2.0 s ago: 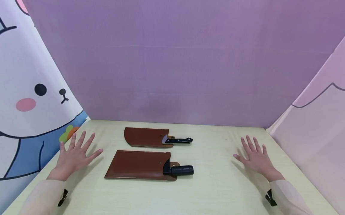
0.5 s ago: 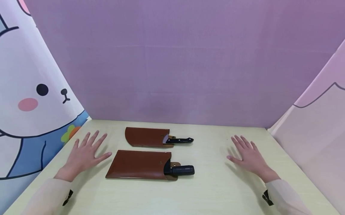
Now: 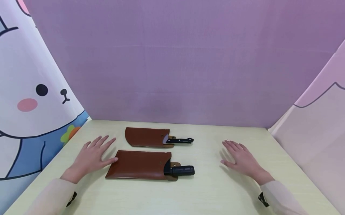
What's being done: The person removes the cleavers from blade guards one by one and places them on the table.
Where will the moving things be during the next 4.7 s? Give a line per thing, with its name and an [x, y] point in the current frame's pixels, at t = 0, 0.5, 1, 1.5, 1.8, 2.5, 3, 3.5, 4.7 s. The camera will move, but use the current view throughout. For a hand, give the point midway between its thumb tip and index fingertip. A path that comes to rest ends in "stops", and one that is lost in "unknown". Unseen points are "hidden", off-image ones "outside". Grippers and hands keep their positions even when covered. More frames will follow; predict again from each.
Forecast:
left hand: [115, 149] [121, 154] [127, 158] [135, 162] [139, 164] [142, 168] [143, 168] [143, 169] [142, 166]
right hand: [222, 152] [213, 157] [203, 163] [193, 167] [188, 169] [178, 172] [177, 173] [177, 174] [177, 170]

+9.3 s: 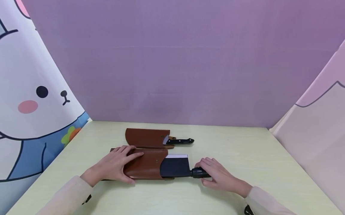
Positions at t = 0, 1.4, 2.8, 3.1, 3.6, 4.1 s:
black-bladed cleaver: [180, 167] [184, 167] [191, 169] [193, 168] [198, 166] [205, 166]
rectangular brown leather blade guard: [137, 165] [132, 165] hidden [130, 166] [132, 167] [135, 166]
right hand: [198, 174] [205, 175] [216, 177] [218, 177] [223, 176] [231, 176]

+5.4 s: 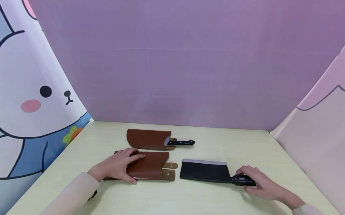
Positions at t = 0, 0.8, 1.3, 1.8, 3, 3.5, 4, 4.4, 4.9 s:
left hand: [140, 168] [141, 169] [140, 169] [140, 170] [141, 157] [143, 150] [146, 145] [147, 140] [147, 136]
right hand: [239, 183] [238, 179] [237, 179] [238, 179] [226, 165] [211, 160] [202, 152] [196, 147] [189, 141]

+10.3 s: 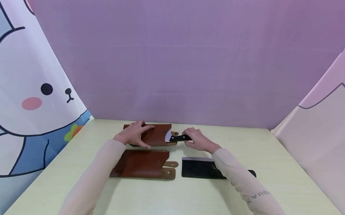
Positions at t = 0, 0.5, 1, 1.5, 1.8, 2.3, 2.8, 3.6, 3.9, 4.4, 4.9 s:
silver cleaver with riveted black handle: [174, 139] [174, 138] [174, 138] [173, 138] [174, 138] [175, 137] [176, 137] [180, 137] [181, 137] [183, 138] [184, 138]
rounded brown leather blade guard: [148, 135] [148, 135] [148, 135] [148, 136] [147, 135] [146, 135] [145, 135] [144, 136] [142, 136] [141, 136] [139, 136]
right hand: [182, 140] [183, 140] [184, 140] [186, 140] [188, 141] [191, 141] [194, 141] [198, 142] [200, 142] [202, 143] [205, 144]

